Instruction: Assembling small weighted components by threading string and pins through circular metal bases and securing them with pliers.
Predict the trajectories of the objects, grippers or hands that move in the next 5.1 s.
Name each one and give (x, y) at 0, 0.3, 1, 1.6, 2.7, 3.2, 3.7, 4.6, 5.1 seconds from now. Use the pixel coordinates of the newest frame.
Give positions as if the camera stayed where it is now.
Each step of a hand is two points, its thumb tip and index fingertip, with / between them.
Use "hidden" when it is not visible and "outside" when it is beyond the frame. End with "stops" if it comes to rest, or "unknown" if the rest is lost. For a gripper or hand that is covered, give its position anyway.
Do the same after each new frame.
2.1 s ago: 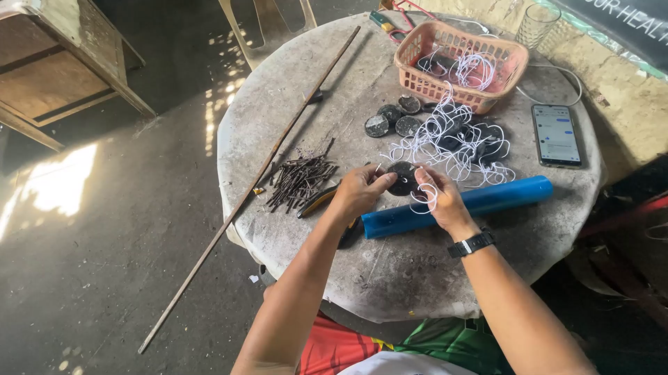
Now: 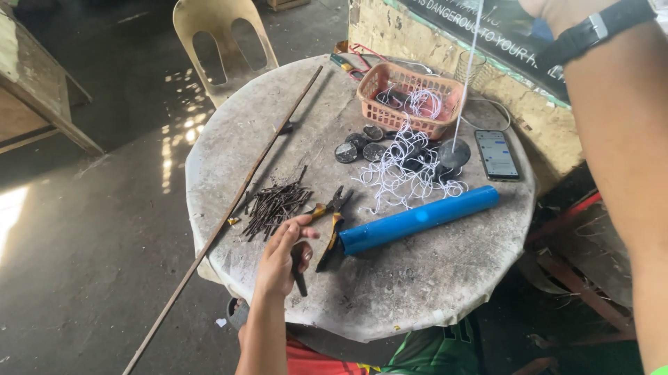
tangle of white strings: (391, 177) (391, 177) (386, 182) (315, 103) (324, 171) stops
dark-handled hook tool: (299, 273) (295, 286) (292, 293) (295, 293) (295, 295) stops
left hand: (293, 225)/(307, 219) (292, 240)/(304, 236) (289, 241)/(298, 240) stops

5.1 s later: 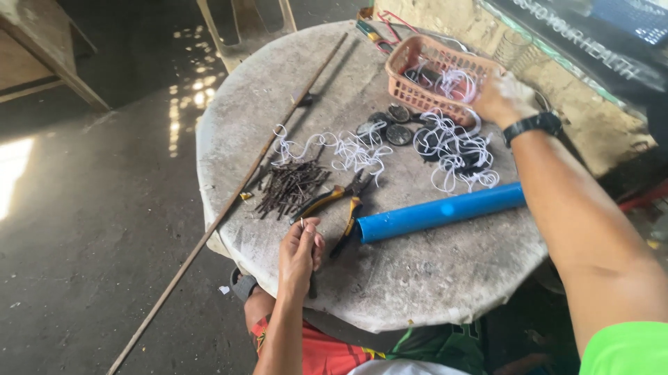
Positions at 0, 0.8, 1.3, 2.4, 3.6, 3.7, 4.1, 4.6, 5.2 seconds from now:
black round disc weight: (399, 134) (399, 115) (384, 152) (314, 208) (290, 211) (288, 211) (293, 209) (360, 178) (379, 173)
single white string: hidden hidden hidden (290, 143) (271, 138) (273, 134) (324, 73) (441, 52) (429, 91)
dark-handled hook tool: (312, 280) (312, 274) (357, 182) hidden (289, 232) (286, 232) (290, 230) (343, 203) (385, 220)
left hand: (311, 224)/(319, 222) (312, 220)/(320, 218) (363, 195)/(365, 187) (313, 219)/(318, 219) (292, 222)/(294, 227) (292, 222)/(296, 224) (295, 220)/(298, 225) (351, 190)/(353, 200) (378, 181)/(381, 175)
right hand: (471, 101)/(494, 80) (389, 130)/(392, 94) (407, 143)/(378, 153) (353, 175)/(347, 153) (271, 141)/(277, 146) (269, 132)/(275, 138) (339, 9)/(328, 15) outside outside

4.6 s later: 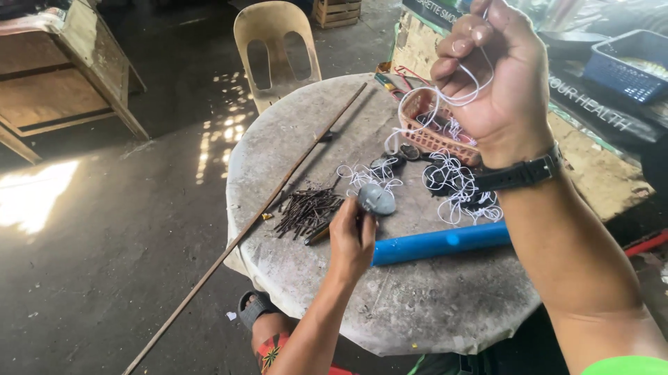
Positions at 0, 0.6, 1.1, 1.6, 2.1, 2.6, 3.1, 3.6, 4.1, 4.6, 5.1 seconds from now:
black round disc weight: (377, 199) (391, 191) (356, 183) (391, 204) (390, 209) (366, 205) (343, 201) (349, 208) (355, 210) (375, 227) (358, 218)
single white string: (444, 99) (435, 127) (428, 190) (412, 204) (420, 218) (437, 229) (438, 211) (461, 210) (484, 212) (504, 205) (488, 218)
dark-handled hook tool: (360, 223) (398, 238) (376, 226) (374, 235) (371, 244) (369, 253) (357, 252) (360, 259) hidden hidden hidden
left hand: (367, 212)/(369, 221) (392, 202)/(395, 198) (359, 196)/(361, 189) (390, 212)/(393, 215) (388, 215)/(392, 222) (362, 211)/(366, 213) (345, 206)/(349, 209) (351, 213)/(352, 217) (351, 215)/(353, 221) (372, 233)/(378, 230) (358, 223)/(361, 221)
right hand: (487, 8)/(483, 16) (522, 44)/(512, 46) (470, 153)/(463, 163) (413, 214)/(394, 195) (435, 217)/(411, 197) (486, 213)/(460, 203) (536, 219)/(534, 215) (561, 212)/(569, 210) (605, 211)/(614, 210) (622, 189)/(636, 180) (606, 201)/(603, 199)

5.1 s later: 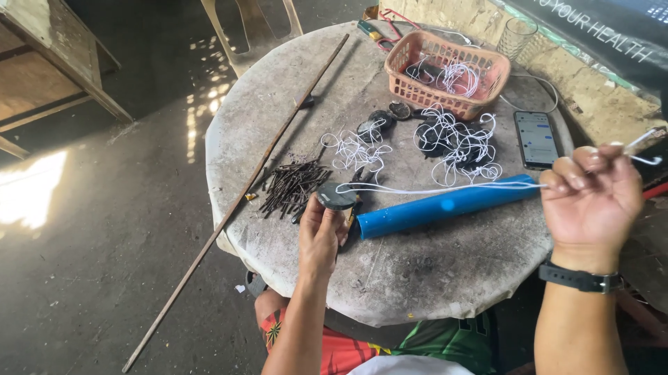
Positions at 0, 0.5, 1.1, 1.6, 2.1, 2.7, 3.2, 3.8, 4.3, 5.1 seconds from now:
black round disc weight: (337, 195) (377, 202) (374, 204) (376, 196) (393, 176) stops
single white string: (475, 186) (412, 213) (426, 208) (397, 195) (408, 184) (406, 178) (406, 176) (409, 174) stops
thin dark pin: hidden hidden hidden hidden hidden (351, 163) (382, 168) (363, 176) (377, 175) hidden
left hand: (337, 200)/(341, 197) (375, 207)/(381, 204) (370, 213)/(380, 224) (379, 223)/(385, 214) (322, 182)/(315, 178) (354, 168)/(355, 145) (387, 172)/(387, 164) (373, 171)/(365, 179) (385, 175)/(377, 177) (388, 176)/(381, 175)
right hand: (612, 156)/(609, 154) (426, 206)/(413, 200) (430, 211)/(440, 196) (389, 195)/(386, 188) (397, 175)/(398, 174) (399, 174)/(397, 158) (397, 174)/(392, 157) (405, 173)/(400, 150) (398, 175)/(397, 151) (407, 166)/(398, 154)

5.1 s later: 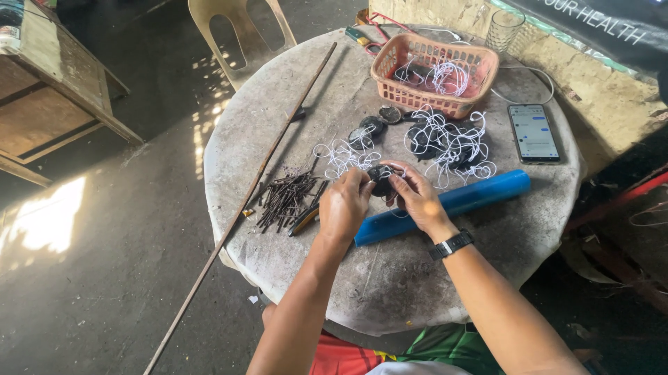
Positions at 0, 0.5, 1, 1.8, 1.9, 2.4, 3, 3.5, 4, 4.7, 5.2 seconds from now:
black round disc weight: (382, 180) (386, 181) (386, 181) (322, 199) (295, 206) (271, 223) (285, 222) (457, 200) (366, 146) hidden hidden
single white string: (394, 177) (395, 178) (398, 179) (393, 194) (380, 195) (373, 192) (376, 241) (435, 153) (401, 106) hidden hidden
dark-handled hook tool: hidden hidden hidden (332, 254) (319, 258) (310, 264) (311, 271) (294, 278) hidden hidden (291, 257)
left hand: (374, 184)/(368, 183) (377, 183)/(366, 183) (381, 180)/(373, 191) (313, 200)/(322, 212) (287, 208)/(301, 219) (263, 224)/(280, 233) (277, 225)/(288, 230) (285, 233)/(296, 233) (291, 244)/(299, 241) (294, 245)/(301, 240) (289, 249)/(299, 242)
right hand: (391, 173)/(382, 162) (389, 170)/(385, 162) (389, 173)/(386, 160) (437, 153)/(421, 146) (443, 152)/(431, 144) (481, 155)/(466, 138) (434, 264)/(420, 260) (441, 125)/(425, 121) (442, 79)/(437, 86) (409, 72)/(390, 38) (385, 114)/(373, 109)

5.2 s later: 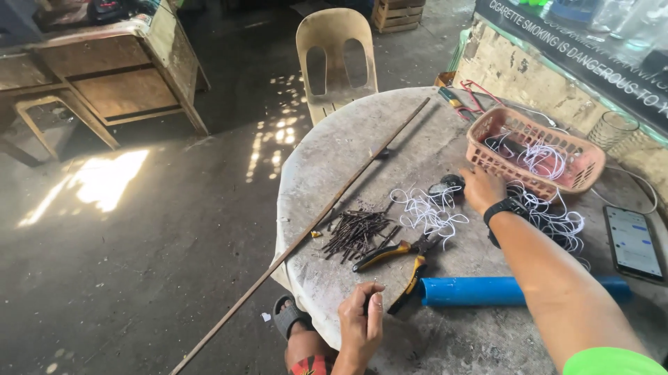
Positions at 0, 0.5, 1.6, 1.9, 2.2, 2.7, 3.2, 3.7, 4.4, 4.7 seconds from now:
black round disc weight: (480, 182) (480, 181) (484, 267) (459, 278) (446, 303) (393, 276) (383, 270) (379, 267) (384, 268) (386, 269)
dark-handled hook tool: (368, 302) (373, 309) (450, 263) (439, 258) hidden hidden hidden hidden hidden hidden
left hand: (375, 295)/(382, 289) (381, 298)/(389, 288) (469, 288)/(469, 285) (451, 291)/(454, 288) (444, 306)/(444, 325) (391, 282)/(398, 296) (380, 281)/(387, 291) (376, 279)/(381, 282) (380, 279)/(383, 292) (383, 282)/(385, 293)
right hand: (474, 181)/(462, 172) (497, 184)/(497, 177) (483, 281)/(485, 290) (460, 292)/(466, 292) (462, 318)/(427, 276) (460, 218)/(452, 213) (406, 191)/(401, 185) (421, 192)/(420, 188) (448, 236)/(457, 241) (468, 197)/(465, 200)

